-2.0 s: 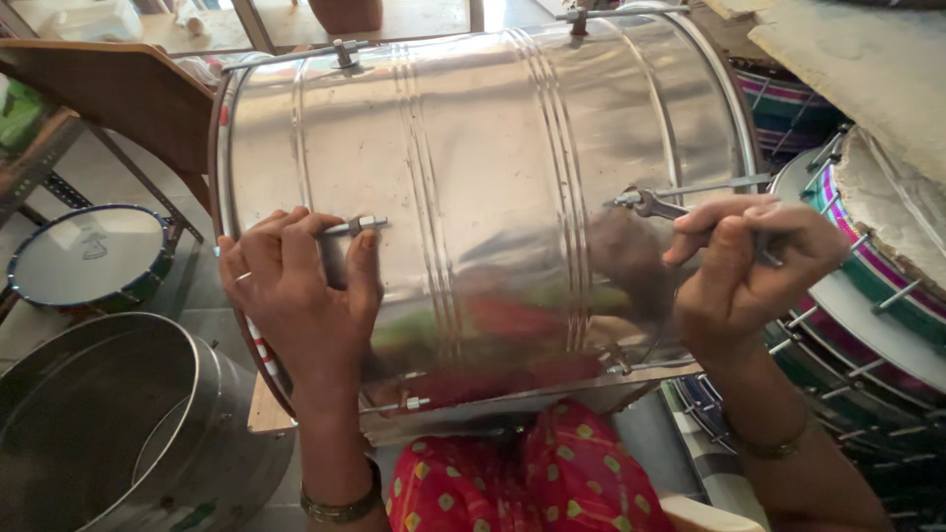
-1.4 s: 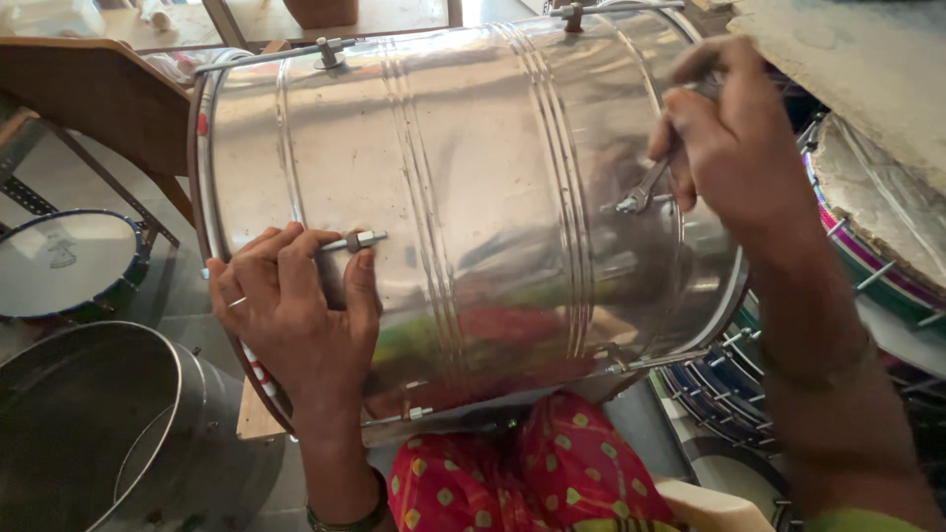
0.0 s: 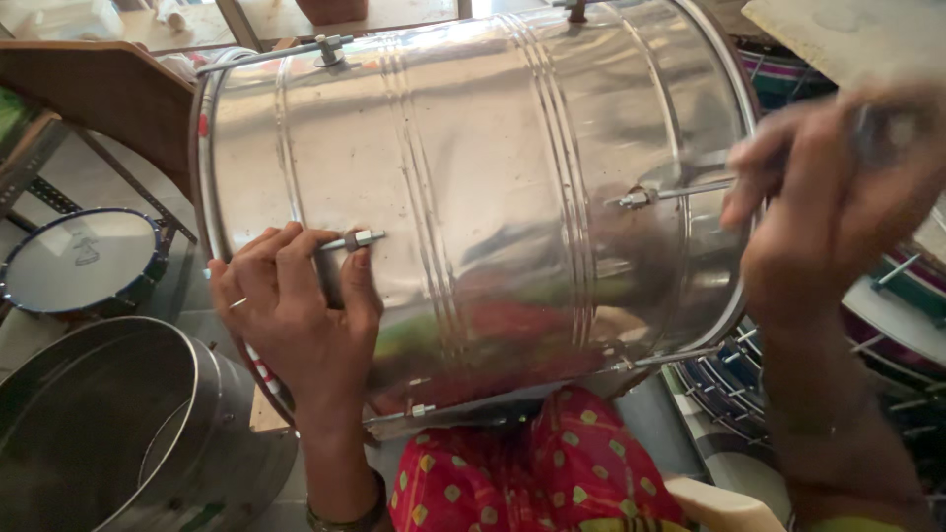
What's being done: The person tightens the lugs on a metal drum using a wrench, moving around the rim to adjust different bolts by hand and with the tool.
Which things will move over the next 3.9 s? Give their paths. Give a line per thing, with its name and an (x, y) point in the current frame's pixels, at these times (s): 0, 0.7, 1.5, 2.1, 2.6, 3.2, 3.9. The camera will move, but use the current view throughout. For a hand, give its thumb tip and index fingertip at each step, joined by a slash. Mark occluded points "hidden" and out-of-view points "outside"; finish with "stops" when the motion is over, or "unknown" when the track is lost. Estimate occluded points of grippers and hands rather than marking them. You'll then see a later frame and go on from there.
steel wrench: (776, 151) (643, 124) (648, 135) (653, 141) (729, 156) (652, 209) (647, 120)
left hand: (363, 249)/(326, 239) (359, 242)/(321, 234) (361, 245)/(323, 236) (358, 245)/(323, 236) (351, 234)/(316, 226) stops
right hand: (813, 121)/(830, 107) (660, 43)/(650, 28) (647, 63)/(650, 42) (662, 92)/(664, 76) (772, 121)/(786, 95) (649, 218)/(662, 225) (649, 55)/(646, 36)

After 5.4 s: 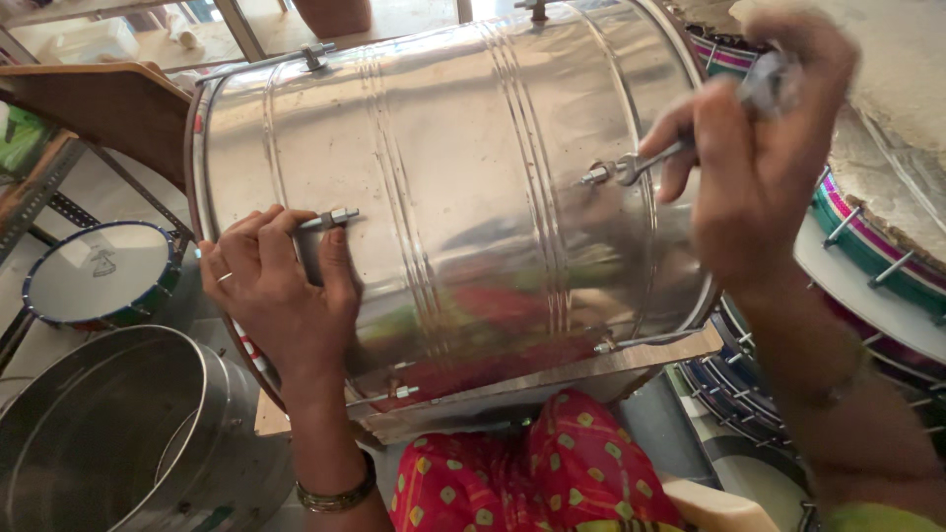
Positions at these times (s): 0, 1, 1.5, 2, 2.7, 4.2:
steel wrench: (695, 136) (671, 127) (624, 143) (682, 130) (649, 146) (720, 190)
right hand: (717, 91)/(746, 43) (698, 70)/(707, 42) (643, 113)/(635, 92) (711, 76)/(712, 40) (662, 96)/(670, 66) (736, 180)/(763, 167)

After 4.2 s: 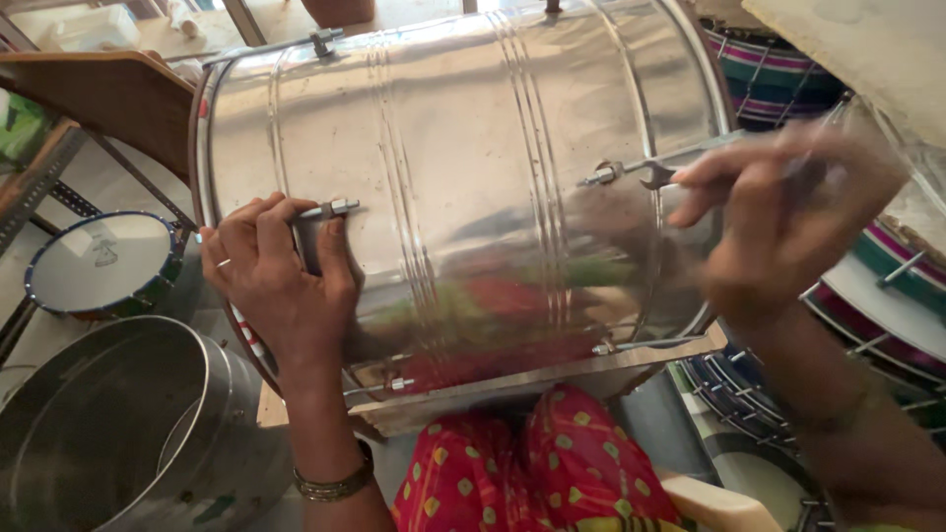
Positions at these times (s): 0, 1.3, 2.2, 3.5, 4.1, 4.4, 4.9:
steel wrench: (727, 176) (652, 113) (691, 123) (734, 183) (636, 143) (658, 213) (651, 125)
left hand: (336, 222)/(305, 212) (334, 229)/(306, 225) (331, 231)/(301, 226) (338, 230)/(307, 226) (336, 229)/(303, 221) (338, 232)/(306, 223) (336, 243)/(302, 232)
right hand: (744, 165)/(772, 152) (662, 45)/outside (714, 72)/(709, 48) (757, 170)/(757, 155) (642, 108)/(651, 89) (670, 236)/(699, 221) (661, 53)/(665, 27)

